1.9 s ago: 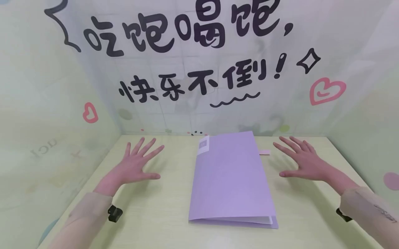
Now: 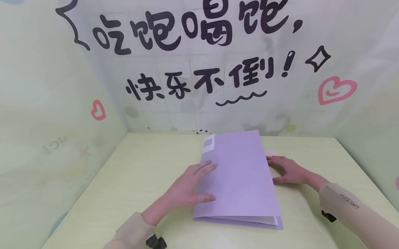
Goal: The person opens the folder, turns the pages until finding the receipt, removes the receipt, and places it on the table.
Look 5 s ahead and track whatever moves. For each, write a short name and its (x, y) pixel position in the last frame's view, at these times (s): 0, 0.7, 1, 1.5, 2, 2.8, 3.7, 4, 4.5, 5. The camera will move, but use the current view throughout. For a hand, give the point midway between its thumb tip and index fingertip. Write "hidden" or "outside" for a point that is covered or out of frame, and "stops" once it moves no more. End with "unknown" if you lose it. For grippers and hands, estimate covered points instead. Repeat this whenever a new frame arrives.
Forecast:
purple folder: (238, 177) (238, 177) (237, 177) (237, 175) (227, 171) (201, 177) (196, 177) stops
left hand: (210, 181) (233, 205) (233, 209) (227, 205) (208, 196) (173, 189) (128, 180) (120, 181) (115, 186) (117, 193)

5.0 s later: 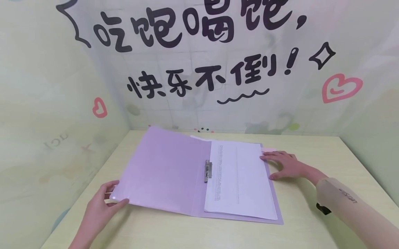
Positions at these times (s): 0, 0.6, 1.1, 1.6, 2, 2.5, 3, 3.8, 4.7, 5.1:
white printed sheet: (239, 179) (239, 179) (239, 179) (239, 179) (239, 179) (239, 179) (239, 179) (238, 172) (241, 166) (244, 164)
left hand: (119, 191) (122, 197) (125, 199) (133, 193) (137, 194) (139, 193) stops
right hand: (259, 167) (259, 167) (259, 166) (259, 166) (259, 166) (255, 150) (252, 149) (252, 150) (253, 144) (253, 144)

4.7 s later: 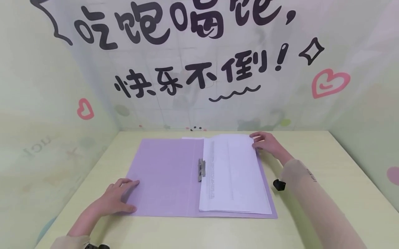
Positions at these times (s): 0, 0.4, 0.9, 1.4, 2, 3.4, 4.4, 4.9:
white printed sheet: (233, 174) (233, 173) (233, 171) (234, 168) (229, 167) (194, 163) (177, 170) (175, 172)
right hand: (245, 141) (246, 141) (245, 133) (243, 127) (231, 119) (180, 114) (164, 133) (165, 140)

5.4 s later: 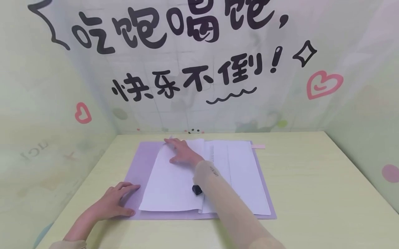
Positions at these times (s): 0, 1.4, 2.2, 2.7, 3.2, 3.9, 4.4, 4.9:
left hand: (132, 200) (133, 201) (132, 199) (150, 195) (154, 201) stops
right hand: (162, 150) (163, 160) (166, 162) (166, 162) (166, 162) (175, 153) (191, 137) (215, 131)

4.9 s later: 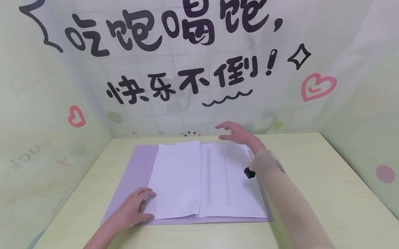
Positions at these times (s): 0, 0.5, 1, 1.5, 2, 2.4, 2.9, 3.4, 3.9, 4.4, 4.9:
white printed sheet: (231, 180) (231, 180) (231, 180) (231, 180) (231, 180) (231, 180) (226, 179) (227, 178) (223, 175) (216, 171) (207, 172)
right hand: (211, 133) (231, 136) (239, 143) (239, 150) (239, 151) (239, 151) (239, 151) (240, 147) (237, 140) (234, 133) (225, 125)

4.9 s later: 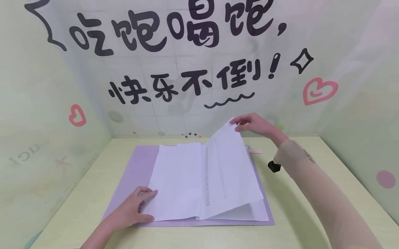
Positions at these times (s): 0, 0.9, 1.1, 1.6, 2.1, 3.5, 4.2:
white printed sheet: (229, 172) (213, 172) (203, 170) (190, 171) (175, 176) (174, 184) (174, 185)
left hand: (151, 205) (150, 207) (151, 207) (150, 207) (146, 206) (143, 201) (146, 204)
right hand: (227, 127) (201, 117) (193, 118) (172, 125) (161, 137) (158, 161) (159, 168)

